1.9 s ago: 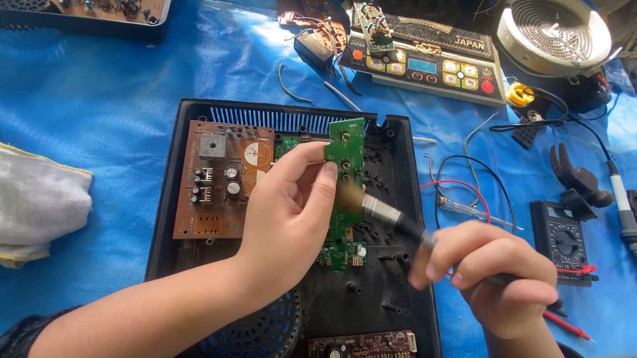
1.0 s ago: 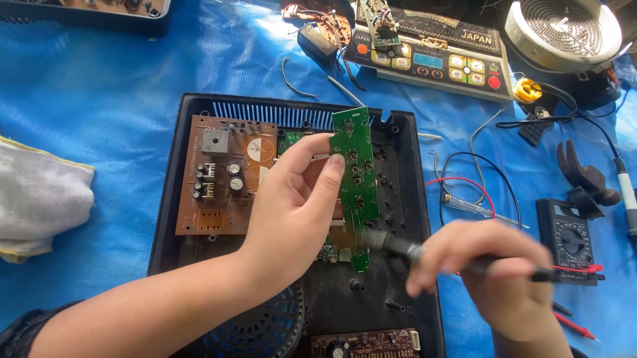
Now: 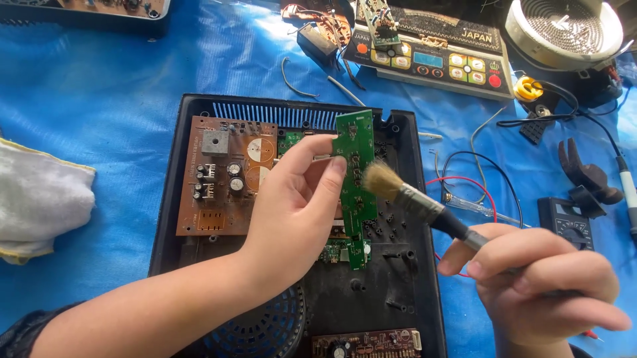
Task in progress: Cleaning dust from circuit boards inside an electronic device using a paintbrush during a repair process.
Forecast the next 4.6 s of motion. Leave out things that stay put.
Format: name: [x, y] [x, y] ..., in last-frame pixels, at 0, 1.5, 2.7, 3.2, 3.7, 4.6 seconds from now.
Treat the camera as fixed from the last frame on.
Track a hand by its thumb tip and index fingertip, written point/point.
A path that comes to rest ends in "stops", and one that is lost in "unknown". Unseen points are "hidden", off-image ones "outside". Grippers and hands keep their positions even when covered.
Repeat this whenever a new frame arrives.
long narrow green circuit board: [357, 183] [351, 174] [346, 171] [344, 171] [333, 154] [322, 138]
black-handled paintbrush: [466, 235] [473, 269] [448, 262] [401, 249] [420, 237] [469, 226]
left hand: [343, 163]/[354, 149] [337, 162]/[342, 144] [333, 158]/[342, 136] [319, 156]/[323, 144] [311, 155]/[309, 137] [298, 139]/[295, 120]
right hand: [620, 317]/[533, 281] [587, 281]/[540, 302] [512, 269]/[464, 286] [450, 325]/[412, 314] [483, 296]/[450, 286] [534, 233]/[517, 226]

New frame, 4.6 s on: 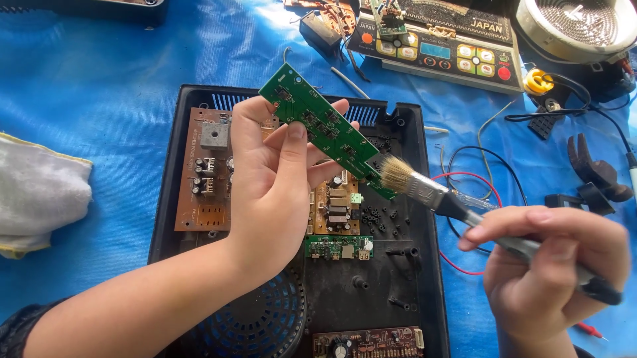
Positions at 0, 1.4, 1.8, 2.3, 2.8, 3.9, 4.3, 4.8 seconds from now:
long narrow green circuit board: [325, 129] [328, 205] [321, 207] [319, 208] [328, 221] [332, 234] stops
black-handled paintbrush: [478, 222] [416, 274] [421, 272] [420, 298] [426, 258] [436, 283] [451, 255] [442, 274]
left hand: [301, 130]/[297, 111] [301, 125]/[363, 169] [300, 120]/[346, 174] [309, 124]/[344, 175] [311, 134]/[352, 178] [339, 147]/[369, 203] [336, 145]/[379, 200] [340, 150]/[381, 199]
right hand: [546, 229]/[528, 222] [496, 332]/[447, 311] [492, 330]/[458, 324] [523, 327]/[465, 319] [517, 316]/[465, 312] [513, 319]/[486, 333] [545, 316]/[488, 317] [528, 329]/[485, 337]

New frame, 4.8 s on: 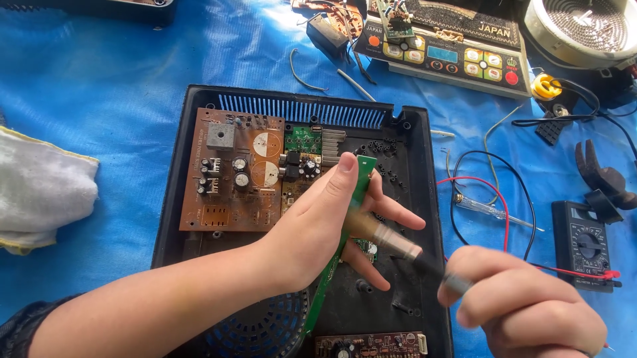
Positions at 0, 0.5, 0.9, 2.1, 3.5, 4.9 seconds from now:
long narrow green circuit board: [340, 239] [331, 223] [322, 217] [349, 196] [347, 244] [333, 223]
black-handled paintbrush: [453, 281] [422, 312] [416, 300] [479, 250] [476, 259] [415, 277]
left hand: [351, 154]/[390, 203] [322, 132]/[356, 178] [307, 123]/[349, 169] [347, 148]/[346, 152] [336, 150]/[419, 201] [316, 134]/[362, 169]
right hand: [543, 341]/[496, 347] outside [488, 346]/[458, 350] [542, 314]/[504, 317] [609, 305]/[515, 248] [458, 352]/[416, 295]

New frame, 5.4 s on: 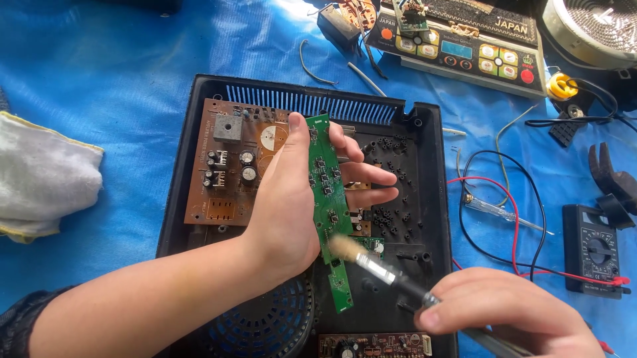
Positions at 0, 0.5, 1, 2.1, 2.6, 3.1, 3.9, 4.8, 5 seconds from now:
long narrow green circuit board: [329, 204] [328, 201] [339, 217] [333, 218] [327, 208] [321, 170] [402, 202] [492, 195] [487, 149]
black-handled paintbrush: [428, 298] [414, 321] [440, 299] [425, 315] [413, 355] [507, 264] [552, 288] [548, 234] [576, 145]
left hand: [296, 116]/[345, 147] [297, 115]/[344, 145] [332, 130]/[377, 173] [317, 122]/[362, 167] [288, 110]/[348, 138] [246, 94]/[320, 101] [317, 116]/[366, 98] [410, 226]/[413, 233] [402, 205]/[408, 175]
right hand: [493, 346]/[432, 329] outside/[438, 356] outside/[474, 342] outside outside [519, 295]/[558, 334] [507, 276]/[479, 267] [536, 185]/[518, 178] [508, 121]/[508, 114]

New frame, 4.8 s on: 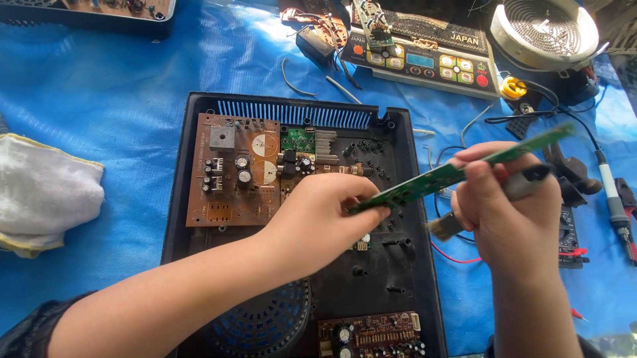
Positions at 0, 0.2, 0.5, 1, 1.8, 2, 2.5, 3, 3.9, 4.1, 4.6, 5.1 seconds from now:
long narrow green circuit board: [448, 175] [443, 139] [389, 164] [385, 175] [382, 178] [387, 175] [404, 140] [383, 179] [429, 126] [449, 147] [392, 183] [387, 194]
black-handled paintbrush: [493, 201] [509, 130] [411, 121] [397, 144] [403, 150] [410, 144] [455, 129] [437, 176] [504, 121] [525, 113] [427, 126] [413, 135]
left hand: [385, 208]/[388, 215] [376, 189]/[379, 164] [343, 187]/[348, 180] [346, 198]/[348, 184] [355, 211]/[348, 199] [348, 211]/[346, 201] [364, 190]/[359, 177] [367, 172]/[365, 139] [365, 167]/[374, 160] [367, 171]/[378, 167] [349, 187]/[347, 184] [361, 198]/[347, 194]
right hand: [478, 162]/[466, 160] [456, 115]/[456, 109] [385, 132]/[410, 127] [381, 152]/[397, 139] [384, 172]/[384, 165] [387, 169]/[394, 153] [415, 147]/[410, 128] [441, 172]/[390, 173] [463, 94]/[449, 85] [472, 97]/[466, 76] [390, 135]/[383, 127] [386, 149]/[385, 144]

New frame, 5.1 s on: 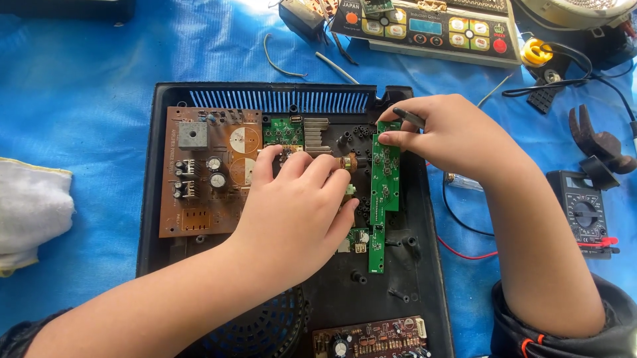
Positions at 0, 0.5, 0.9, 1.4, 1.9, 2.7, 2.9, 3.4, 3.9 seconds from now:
long narrow green circuit board: [384, 189] [377, 193] [377, 194] [374, 194] [372, 183] [365, 176] stops
black-handled paintbrush: [413, 119] [401, 127] [398, 144] [395, 153] [397, 141] [388, 135] [387, 135] [384, 139] [380, 136]
left hand: [352, 199]/[336, 193] [351, 204]/[333, 196] [351, 207]/[333, 194] [362, 244]/[336, 195] [351, 259]/[350, 205] [342, 270]/[345, 240] [324, 255]/[330, 246] [335, 261]/[327, 258] [345, 258]/[340, 241]
right hand: [382, 138]/[381, 131] [376, 146]/[376, 137] [383, 164]/[379, 146] [382, 181]/[381, 152] [379, 165]/[378, 141] [368, 154]/[363, 136] [367, 154]/[363, 136] [368, 152]/[366, 133] [362, 148]/[367, 128]

